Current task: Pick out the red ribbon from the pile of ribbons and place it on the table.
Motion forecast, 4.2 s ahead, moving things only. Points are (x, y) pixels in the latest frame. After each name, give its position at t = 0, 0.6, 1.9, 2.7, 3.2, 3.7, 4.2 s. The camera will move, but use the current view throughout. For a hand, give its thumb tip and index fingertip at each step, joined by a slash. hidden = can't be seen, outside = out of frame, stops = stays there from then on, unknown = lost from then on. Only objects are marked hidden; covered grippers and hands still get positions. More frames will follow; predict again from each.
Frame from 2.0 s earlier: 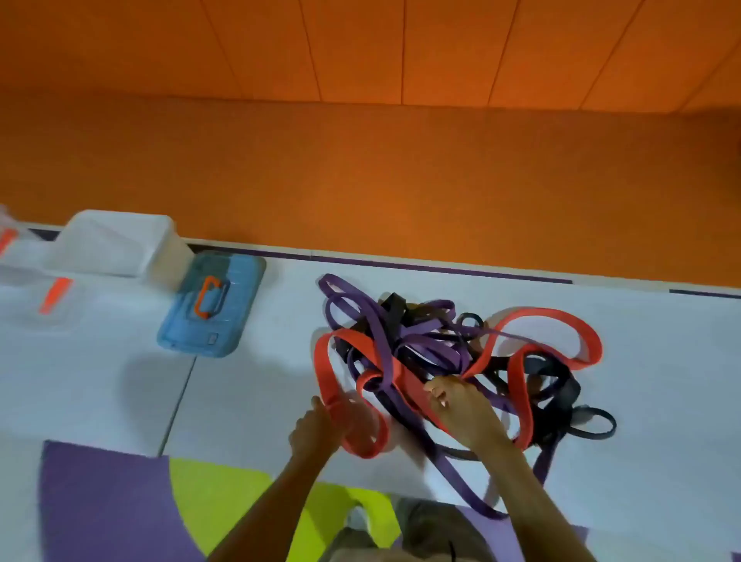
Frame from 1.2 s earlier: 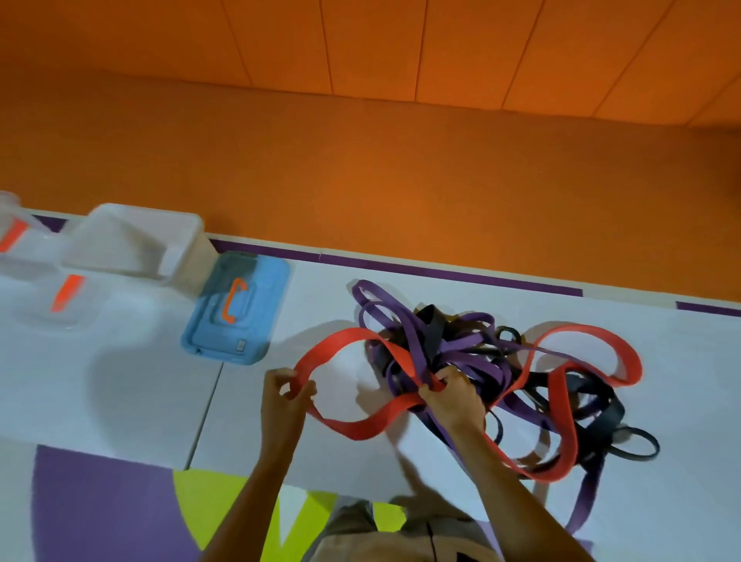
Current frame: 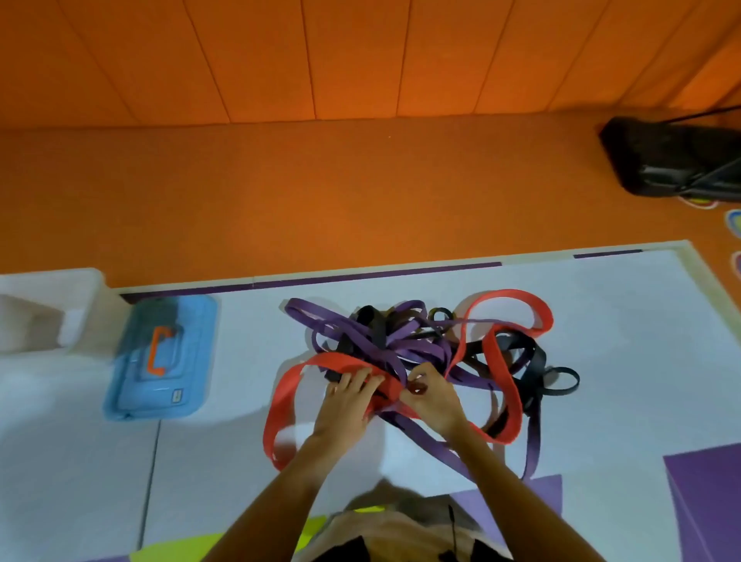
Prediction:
red ribbon: (391, 388) (401, 383) (386, 398) (387, 398) (416, 414) (440, 419) (429, 402)
black ribbon: (475, 353) (475, 353) (475, 353) (475, 353) (438, 361) (429, 364) (426, 360)
purple ribbon: (405, 353) (397, 347) (398, 362) (398, 362) (415, 357) (424, 352) (413, 343)
left hand: (378, 407)/(380, 373) (359, 367)/(355, 360) (306, 448)/(288, 445) (358, 415)/(352, 359) (348, 392)/(357, 385) (390, 405)/(384, 366) (501, 371)/(484, 342)
right hand: (402, 396)/(410, 385) (369, 423)/(364, 400) (404, 401)/(415, 403) (394, 407)/(391, 401) (472, 390)/(468, 378) (511, 378)/(500, 369) (504, 379)/(495, 375)

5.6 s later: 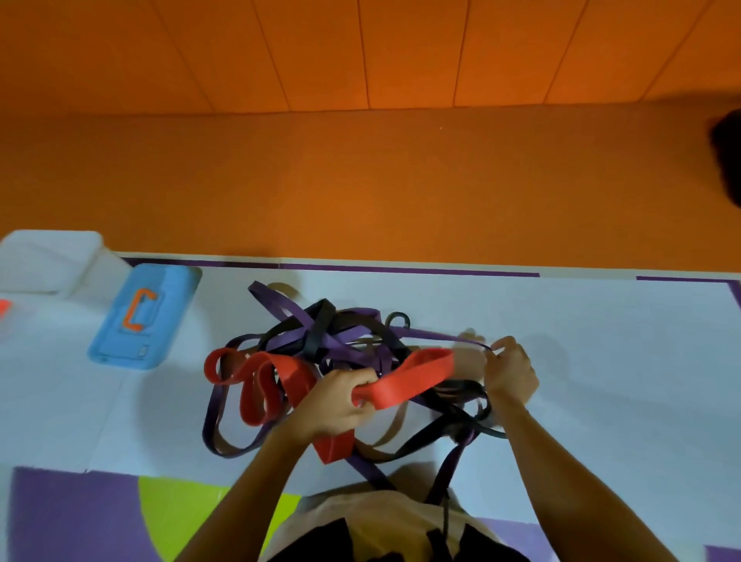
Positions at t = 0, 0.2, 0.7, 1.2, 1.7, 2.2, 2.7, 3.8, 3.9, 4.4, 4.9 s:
red ribbon: (365, 394) (338, 386) (292, 363) (217, 359) (233, 366) (268, 386) (270, 406) (368, 368) (391, 371) (521, 383) (605, 395)
purple ribbon: (353, 348) (377, 366) stops
left hand: (370, 403)/(370, 400) (342, 381)/(351, 370) (256, 324)/(265, 314) (121, 299)/(117, 288) (159, 349)/(154, 348) (199, 411)/(230, 358) (230, 385)/(229, 371) (356, 335)/(353, 320) (393, 331)/(385, 318) (556, 349)/(540, 335) (482, 385)/(485, 364)
right hand: (496, 353)/(495, 351) (491, 359)/(493, 349) (298, 377)/(295, 387) (190, 389)/(228, 332) (252, 367)/(252, 360) (295, 377)/(292, 371) (306, 383)/(307, 381) (310, 380)/(354, 340) (344, 380)/(380, 339) (538, 373)/(568, 331) (608, 392)/(635, 370)

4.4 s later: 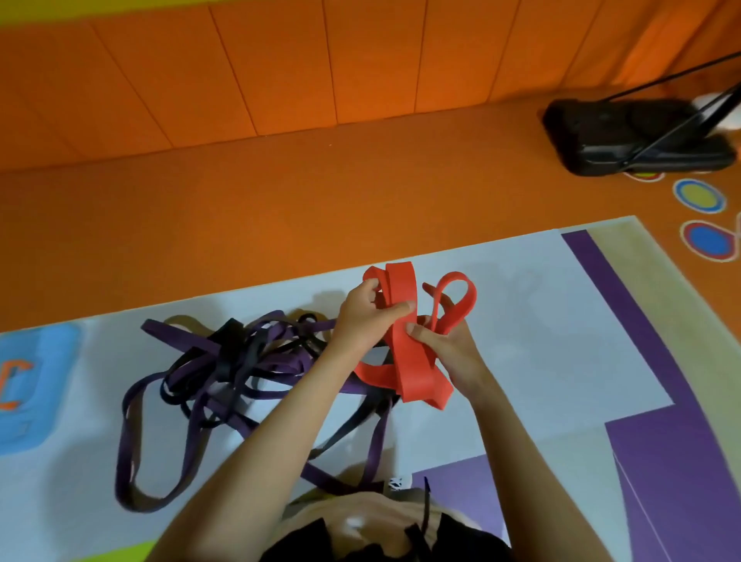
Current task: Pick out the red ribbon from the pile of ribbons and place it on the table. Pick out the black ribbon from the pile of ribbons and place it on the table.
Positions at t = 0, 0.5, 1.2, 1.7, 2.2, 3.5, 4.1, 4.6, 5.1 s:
red ribbon: (408, 342) (485, 338) (508, 356) (497, 357) stops
black ribbon: (266, 365) (266, 365) (266, 365) (253, 370) (167, 396) (128, 392) (89, 396) (69, 415) (76, 418)
purple ribbon: (249, 382) (249, 382) (249, 382) (289, 382) (291, 389) (279, 403) (268, 394) (267, 383) (286, 406)
left hand: (411, 301)/(400, 293) (374, 352)/(375, 334) (318, 402)/(319, 385) (247, 386)/(227, 355) (201, 409)/(201, 398) (157, 391)/(150, 387) (140, 400)/(139, 397) (76, 396)/(81, 386) (140, 377)/(148, 386)
right hand: (403, 324)/(424, 286) (477, 331)/(493, 308) (427, 366)/(442, 318) (348, 420)/(349, 407) (332, 416)/(327, 417) (256, 379)/(257, 371) (239, 362)/(236, 359) (240, 342)/(241, 343) (203, 383)/(200, 377)

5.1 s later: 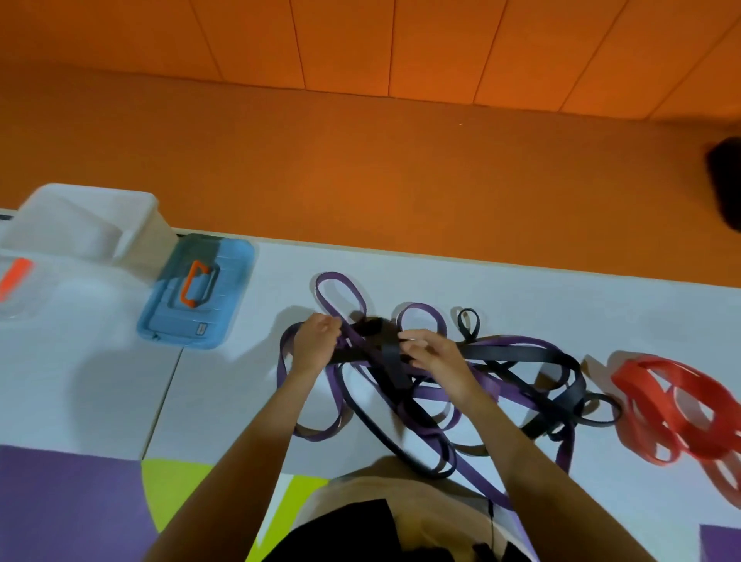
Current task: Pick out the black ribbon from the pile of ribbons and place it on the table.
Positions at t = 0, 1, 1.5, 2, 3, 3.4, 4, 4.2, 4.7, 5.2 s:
black ribbon: (417, 371) (402, 370) (420, 374) (413, 378) (399, 375) (393, 386) (418, 376) (416, 375) (427, 369) (417, 366)
purple ribbon: (411, 382) (391, 357) (410, 363) (390, 362) (404, 362) (408, 371) (411, 361) (406, 362) (412, 373) (441, 358)
left hand: (335, 319)/(338, 330) (300, 282)/(279, 293) (285, 272)/(280, 262) (314, 303)/(301, 302) (273, 276)/(253, 287) (279, 325)/(284, 328) (280, 416)/(263, 353) (288, 434)/(264, 362) (293, 399)/(246, 339) (301, 408)/(272, 340)
right hand: (407, 348)/(401, 340) (396, 355)/(393, 337) (484, 344)/(468, 329) (396, 362)/(402, 324) (434, 362)/(436, 358) (388, 345)/(393, 347) (322, 368)/(332, 345) (336, 378)/(332, 339) (356, 369)/(344, 349) (417, 322)/(432, 305)

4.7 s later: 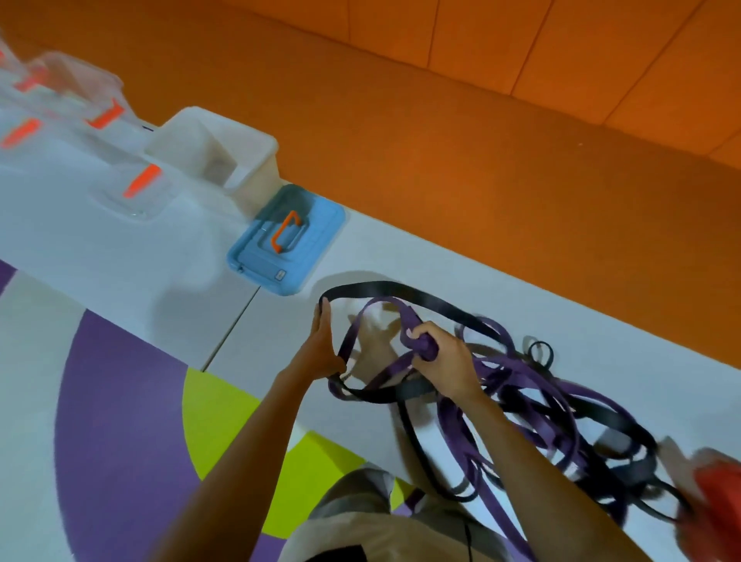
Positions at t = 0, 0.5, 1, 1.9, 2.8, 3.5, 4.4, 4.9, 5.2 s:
black ribbon: (486, 388) (474, 381) (492, 399) (492, 399) (492, 399) (470, 398) (448, 394) (467, 383) (475, 378)
purple ribbon: (475, 388) (526, 400) (536, 398) (504, 411) (539, 399) (537, 390) (536, 421) stops
left hand: (348, 369)/(322, 299) (352, 380)/(344, 308) (475, 344)/(450, 317) (394, 337)/(370, 304) (443, 356)/(436, 344) (463, 320)/(452, 318) (456, 382)/(438, 381) (448, 329)/(463, 329) (420, 358)/(440, 331)
right hand: (417, 363)/(413, 340) (495, 338)/(519, 328) (464, 378)/(491, 342) (526, 428)/(536, 425) (518, 419)/(533, 398) (416, 411)/(421, 405) (409, 422)/(412, 418) (454, 389)/(454, 377) (477, 375)/(481, 398)

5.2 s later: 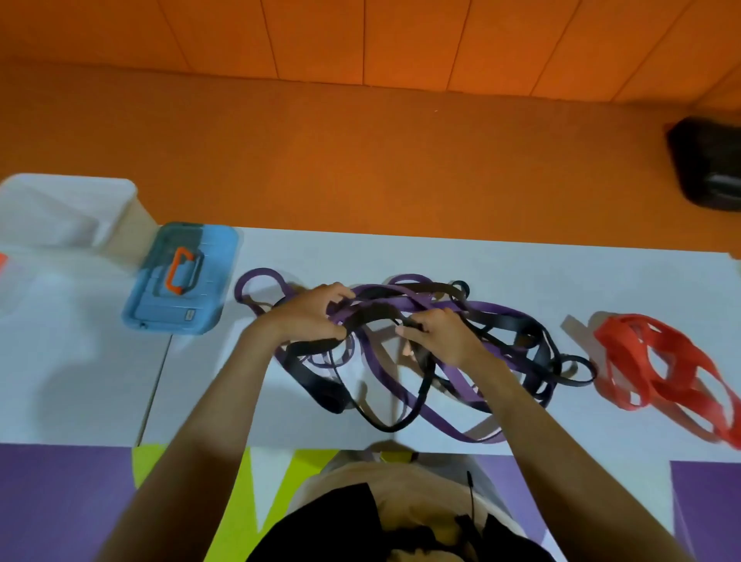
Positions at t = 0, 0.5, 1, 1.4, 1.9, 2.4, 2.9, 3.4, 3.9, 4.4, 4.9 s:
black ribbon: (399, 330) (411, 337) (419, 364) (427, 363) (411, 338) (423, 339) (423, 335) (430, 337) (425, 337) (408, 338) (388, 335)
purple ribbon: (399, 342) (399, 342) (422, 334) (422, 327) (415, 342) (404, 349) (393, 342) (378, 331) stops
left hand: (345, 332)/(355, 302) (384, 313)/(390, 310) (352, 341)/(369, 317) (456, 376)/(422, 364) (458, 393)/(420, 364) (429, 390)/(409, 375) (433, 365)/(425, 367) (561, 315)/(544, 310) (538, 334)/(531, 328) (508, 307)/(506, 306) (495, 308)/(494, 305)
right hand: (400, 328)/(409, 345) (426, 368)/(421, 346) (477, 388)/(475, 375) (521, 375)/(510, 369) (543, 374)/(534, 354) (552, 338)/(549, 323) (545, 312)/(535, 305) (553, 358)/(540, 334) (545, 378)/(533, 379) (545, 353)/(548, 356) (538, 358)/(533, 358)

